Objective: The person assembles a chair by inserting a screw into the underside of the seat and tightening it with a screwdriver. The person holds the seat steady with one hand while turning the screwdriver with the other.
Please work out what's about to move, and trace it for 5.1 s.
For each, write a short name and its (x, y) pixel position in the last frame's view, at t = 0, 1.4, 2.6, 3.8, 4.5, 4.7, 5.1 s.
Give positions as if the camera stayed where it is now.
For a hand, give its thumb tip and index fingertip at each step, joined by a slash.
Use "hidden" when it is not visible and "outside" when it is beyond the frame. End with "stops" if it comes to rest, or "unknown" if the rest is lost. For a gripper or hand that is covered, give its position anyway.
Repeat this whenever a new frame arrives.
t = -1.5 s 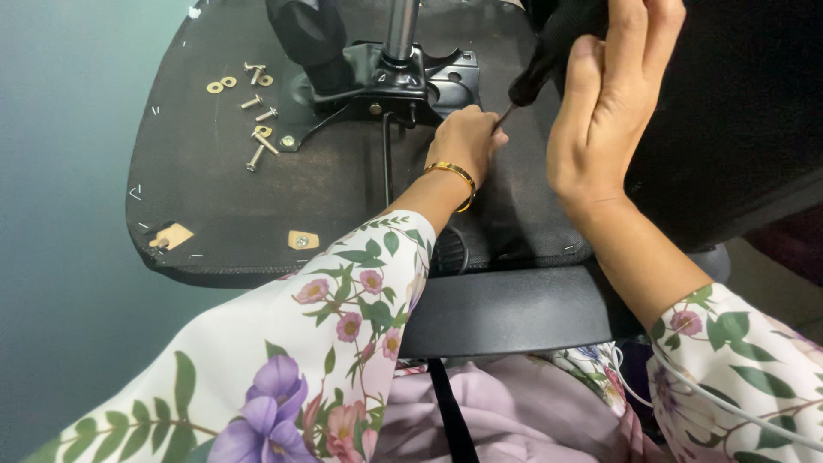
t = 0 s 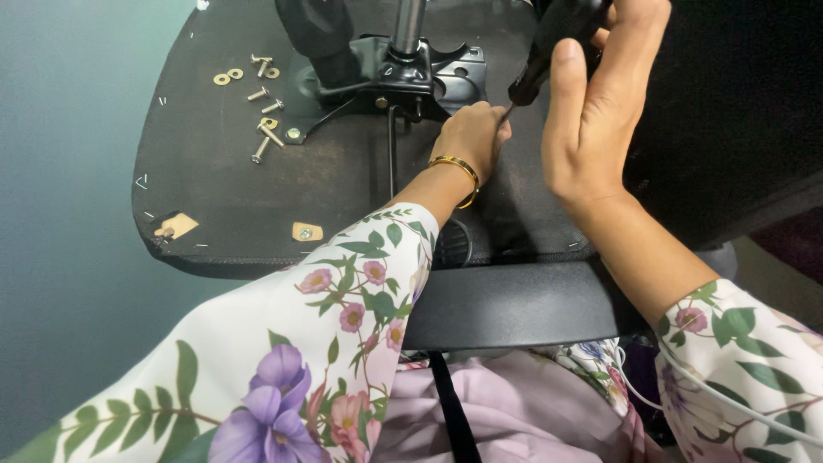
black-handled screwdriver: (544, 54) (543, 57) (556, 61) (550, 57) (552, 60) (560, 64) (564, 61)
right hand: (555, 51)/outside (534, 61)/(586, 0) (544, 52)/outside (573, 57)/outside (569, 41)/outside (563, 33)/outside (560, 41)/outside

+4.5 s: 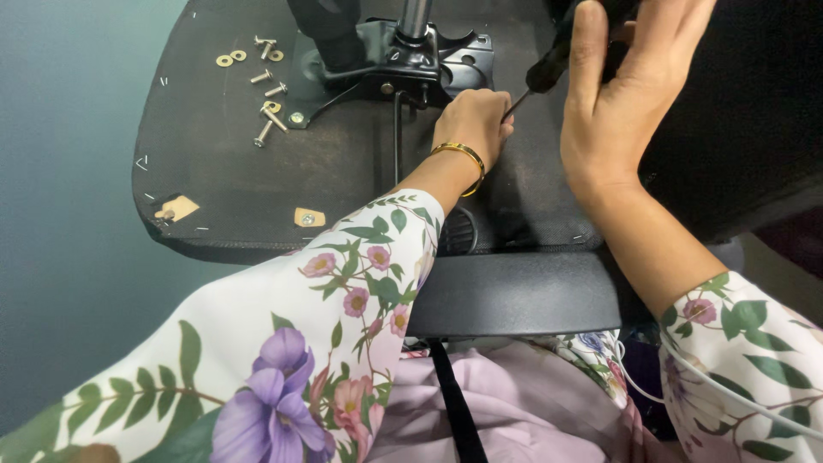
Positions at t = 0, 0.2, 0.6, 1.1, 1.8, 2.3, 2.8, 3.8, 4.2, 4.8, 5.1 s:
black-handled screwdriver: (564, 46) (573, 51) (577, 48) (577, 50) (559, 44) (545, 44) (588, 40) (576, 34) (574, 34) (576, 38) (573, 44)
left hand: (507, 123)/(498, 122) (509, 120)/(500, 121) (509, 120)/(500, 122) (504, 119)/(499, 126) (501, 124)/(501, 131) (514, 119)/(507, 116) (505, 113)/(506, 107) (504, 121)/(522, 101) (522, 119)/(519, 96) (517, 116)/(525, 93) (507, 115)/(505, 115)
right hand: (585, 24)/outside (580, 15)/outside (576, 25)/outside (612, 52)/outside (564, 39)/outside (568, 41)/outside (617, 34)/outside (603, 36)/outside (579, 39)/outside (571, 51)/outside (565, 57)/outside

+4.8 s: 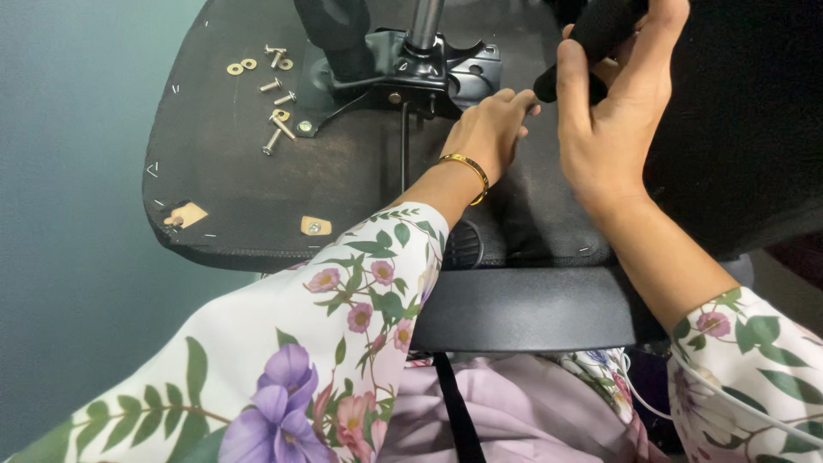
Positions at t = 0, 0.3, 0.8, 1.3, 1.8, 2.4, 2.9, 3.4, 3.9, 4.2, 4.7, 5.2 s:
black-handled screwdriver: (576, 54) (574, 60) (572, 65) (572, 71) (580, 74) (575, 64) (584, 65) (546, 75) (555, 64) (569, 65) (553, 68) (551, 63)
left hand: (518, 128)/(526, 106) (509, 127)/(507, 128) (518, 138)/(507, 129) (517, 135)/(498, 132) (514, 129)/(514, 127) (511, 126)/(507, 124) (505, 135)/(506, 127) (503, 143)/(502, 141) (509, 130)/(505, 138) (513, 131)/(506, 129) stops
right hand: (571, 67)/outside (566, 73)/(633, 6) (560, 71)/(627, 6) (550, 67)/(624, 3) (565, 51)/(620, 6) (577, 52)/(630, 4) (578, 58)/(648, 2) (527, 69)/(573, 17) (553, 65)/(594, 16) (575, 52)/(628, 1) (535, 53)/(564, 15) (540, 66)/(597, 7)

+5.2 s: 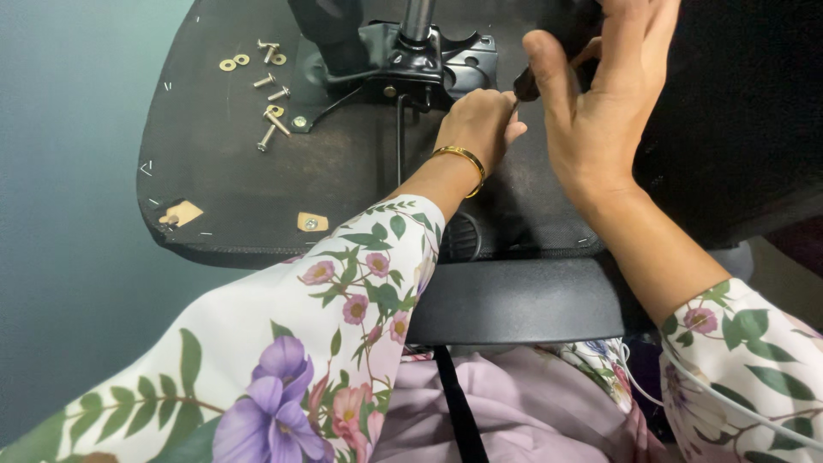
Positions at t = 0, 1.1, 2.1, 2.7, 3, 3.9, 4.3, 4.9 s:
black-handled screwdriver: (553, 51) (575, 58) (553, 69) (538, 79) (577, 59) (571, 61) (575, 70) (572, 72)
left hand: (520, 124)/(506, 117) (514, 126)/(509, 123) (511, 133)/(505, 125) (506, 137)/(497, 134) (512, 136)/(502, 133) (510, 131)/(503, 127) (509, 133)/(502, 126) (510, 131)/(509, 124)
right hand: (541, 55)/outside (574, 49)/outside (560, 47)/outside (564, 71)/(576, 1) (569, 38)/outside (593, 59)/outside (566, 50)/outside (568, 51)/(613, 6)

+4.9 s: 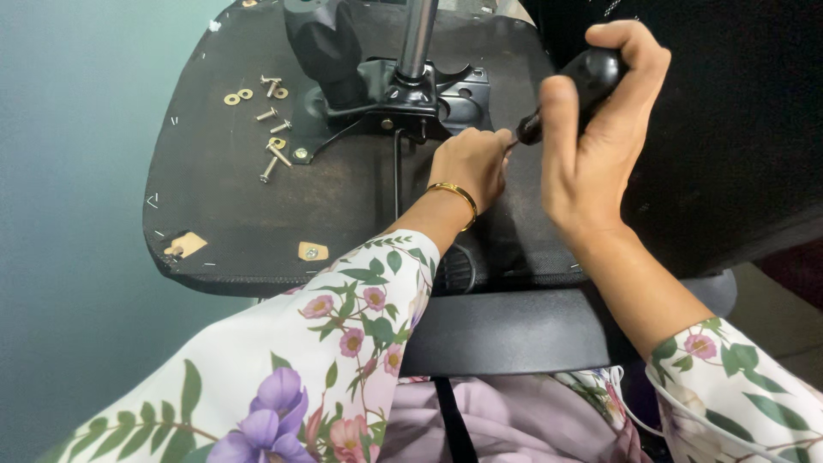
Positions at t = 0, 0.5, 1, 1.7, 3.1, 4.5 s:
black-handled screwdriver: (562, 102) (537, 113) (543, 98) (554, 102) (549, 92) (554, 92)
right hand: (554, 87)/(597, 45) (512, 86)/(545, 67) (525, 83)/(544, 51) (531, 86)/(573, 41) (561, 85)/(584, 26) (551, 80)/(587, 40)

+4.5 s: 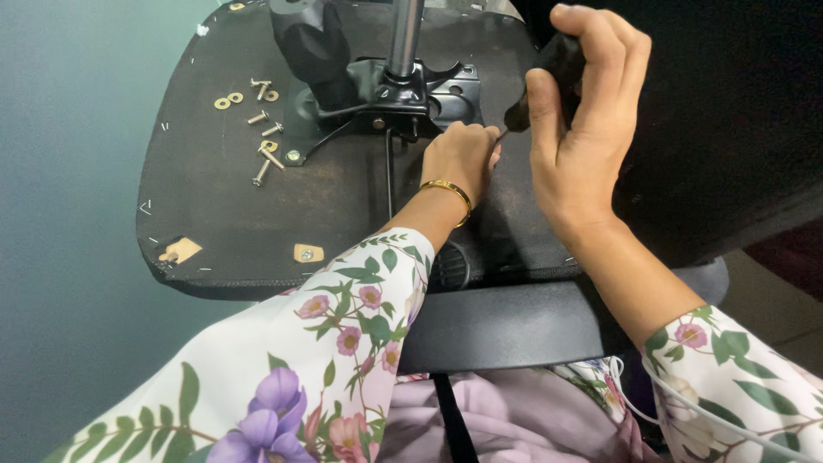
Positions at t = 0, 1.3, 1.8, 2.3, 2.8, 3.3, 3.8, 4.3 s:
black-handled screwdriver: (539, 87) (549, 85) (545, 84) (542, 81) (550, 86) (545, 77) (558, 81) (552, 76)
left hand: (496, 150)/(489, 149) (498, 147)/(491, 148) (499, 148)/(492, 146) (510, 146)/(489, 143) (504, 147)/(488, 143) (505, 146)/(489, 143) (502, 143)/(494, 138) (499, 137)/(500, 132)
right hand: (533, 76)/(566, 35) (554, 81)/(582, 23) (550, 73)/(583, 22) (549, 77)/(581, 24) (539, 75)/(598, 40) (564, 59)/(606, 29) (572, 63)/(622, 11) (576, 64)/(607, 19)

